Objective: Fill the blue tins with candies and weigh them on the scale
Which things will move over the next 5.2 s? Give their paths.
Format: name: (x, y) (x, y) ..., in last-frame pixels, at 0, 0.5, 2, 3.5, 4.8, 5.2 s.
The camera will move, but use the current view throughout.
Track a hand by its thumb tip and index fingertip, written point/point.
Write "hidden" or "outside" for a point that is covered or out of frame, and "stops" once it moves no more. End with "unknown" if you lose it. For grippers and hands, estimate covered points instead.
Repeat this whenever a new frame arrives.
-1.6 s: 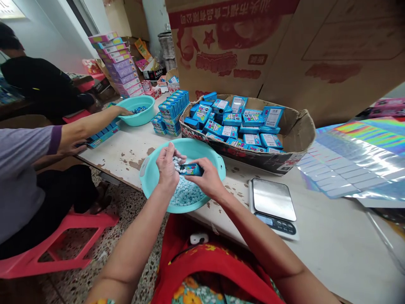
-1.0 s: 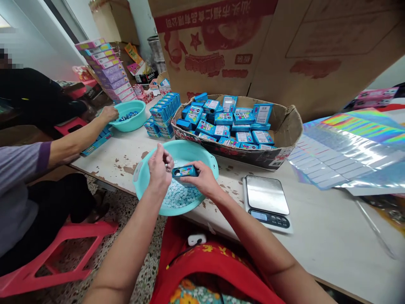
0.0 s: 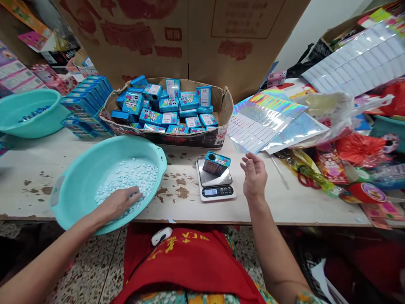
blue candy tin: (216, 164) (216, 164) (125, 180) (216, 165) (121, 179) (122, 179)
handful of pale blue candies: hidden (99, 182) (84, 177) (124, 189) (83, 178) (84, 180)
left hand: (144, 194)/(137, 201) (98, 169)/(102, 174) (61, 151)/(84, 165) (136, 190)/(133, 192) (56, 150)/(67, 167) (49, 152)/(74, 167)
right hand: (249, 161)/(250, 155) (253, 161)/(247, 159) (117, 190)/(121, 181) (248, 166)/(249, 163) (105, 191)/(112, 176) (108, 192)/(112, 177)

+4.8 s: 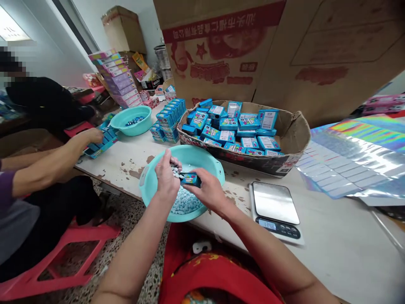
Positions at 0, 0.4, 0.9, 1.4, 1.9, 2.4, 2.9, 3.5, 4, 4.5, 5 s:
blue candy tin: (189, 179) (190, 179) (193, 177) (282, 189) (280, 192) (280, 192) (280, 192) (242, 175) (189, 178) (190, 169) (210, 164)
handful of pale blue candies: (176, 171) (177, 173) hidden hidden hidden hidden hidden (172, 179) (178, 171) hidden hidden
left hand: (168, 148)/(169, 161) (165, 149)/(172, 162) (177, 148)/(183, 159) (192, 188)/(187, 188) (184, 186)/(179, 186) (187, 186)/(181, 186) (188, 200)/(184, 195) (176, 172)/(176, 175) (169, 149)/(176, 159) (186, 175)/(189, 162) (196, 169)/(194, 150)
right hand: (183, 186)/(188, 175) (183, 186)/(187, 176) (190, 185)/(194, 173) (280, 192)/(286, 183) (335, 215)/(350, 210) (339, 226)/(346, 224) (318, 213)/(321, 209) (239, 182)/(244, 172) (188, 185)/(192, 179) (190, 176)/(193, 161) (212, 174)/(213, 162)

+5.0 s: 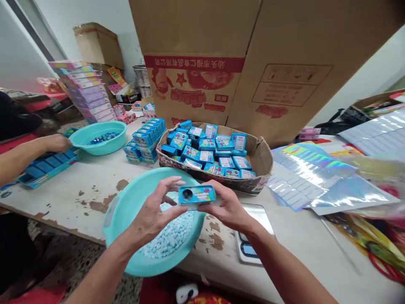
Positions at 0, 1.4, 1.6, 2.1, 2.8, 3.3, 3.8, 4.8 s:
blue candy tin: (197, 196) (269, 213) (269, 213) (269, 213) (140, 161) (94, 193) (104, 196) hidden
blue candy tin: hidden (189, 140) (190, 142) (316, 242) (330, 266) (265, 242) (224, 240) (206, 234)
left hand: (182, 204)/(180, 181) (190, 143)/(190, 133) (192, 146)/(188, 141) (314, 239)/(310, 225) (139, 158)/(128, 149) (127, 176)/(121, 170) (190, 230)/(189, 227) (193, 227)/(188, 226)
right hand: (201, 209)/(200, 194) (328, 257)/(330, 248) (331, 261)/(333, 252) (302, 254)/(300, 228) (341, 267)/(320, 241) (279, 221)/(244, 211) (232, 214)/(213, 223) (211, 217)/(204, 215)

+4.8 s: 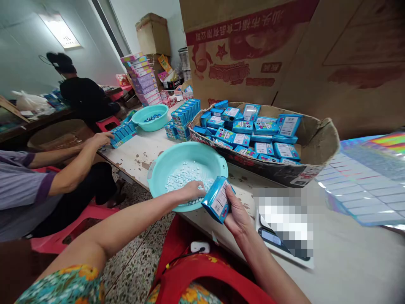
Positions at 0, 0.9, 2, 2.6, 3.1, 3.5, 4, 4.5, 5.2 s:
blue candy tin: (218, 199) (182, 173) (187, 171) (204, 165) (204, 162) (186, 174) (181, 173) (182, 172) (196, 173)
left hand: (209, 194)/(205, 192) (173, 147)/(172, 153) (184, 146)/(183, 153) (202, 181)/(197, 175) (194, 200)/(187, 196) (173, 155)/(175, 160) (170, 150)/(171, 157) (173, 147)/(175, 158) (177, 144)/(179, 153)
right hand: (225, 186)/(220, 184) (181, 178)/(185, 170) (186, 178)/(189, 170) (201, 168)/(210, 162) (201, 165)/(208, 159) (188, 180)/(191, 173) (182, 180)/(186, 172) (182, 180)/(186, 171) (186, 179)/(193, 170)

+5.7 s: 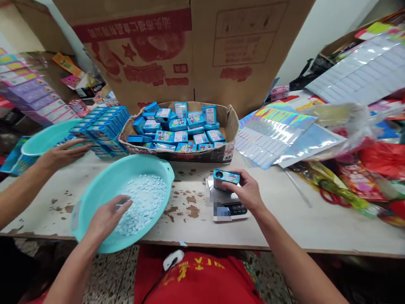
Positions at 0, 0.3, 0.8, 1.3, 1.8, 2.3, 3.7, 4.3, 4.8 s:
blue candy tin: (226, 179) (235, 181) (235, 181) (235, 181) (235, 181) (235, 181) (175, 184) (229, 182) (229, 182)
blue candy tin: hidden hidden (188, 145) (216, 169) (323, 200) (279, 197) (276, 197) stops
left hand: (133, 203)/(132, 203) (165, 149)/(163, 147) (198, 141)/(190, 138) (221, 167)/(214, 160) (149, 221)/(146, 222) (126, 187)/(129, 193) (118, 177)/(122, 188) (145, 190)/(144, 189) (169, 181)/(168, 180)
right hand: (224, 183)/(229, 174) (252, 179)/(261, 168) (295, 204)/(303, 199) (202, 191)/(223, 162) (324, 201)/(357, 195) (275, 198)/(291, 189) (167, 190)/(175, 174) (266, 188)/(290, 175) (307, 188)/(282, 175)

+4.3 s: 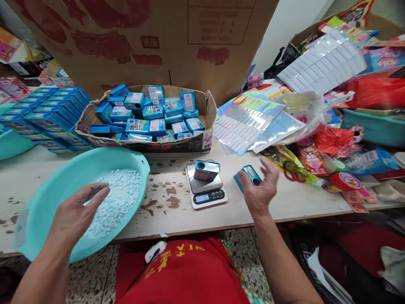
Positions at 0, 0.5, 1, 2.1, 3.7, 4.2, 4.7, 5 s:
blue candy tin: (206, 171) (206, 171) (206, 171) (206, 171) (66, 141) (19, 203) outside outside
blue candy tin: (247, 178) (247, 178) (245, 186) (254, 195) hidden (162, 185) (149, 178) (145, 178)
left hand: (109, 188)/(109, 188) (139, 176)/(138, 174) (168, 165)/(167, 163) (140, 179)/(137, 187) (57, 152)/(47, 138) (18, 184)/(11, 181) (116, 226)/(120, 227) (93, 210)/(88, 207)
right hand: (239, 173)/(259, 159) (272, 170)/(254, 159) (246, 185)/(247, 175) (251, 191)/(260, 189) unknown

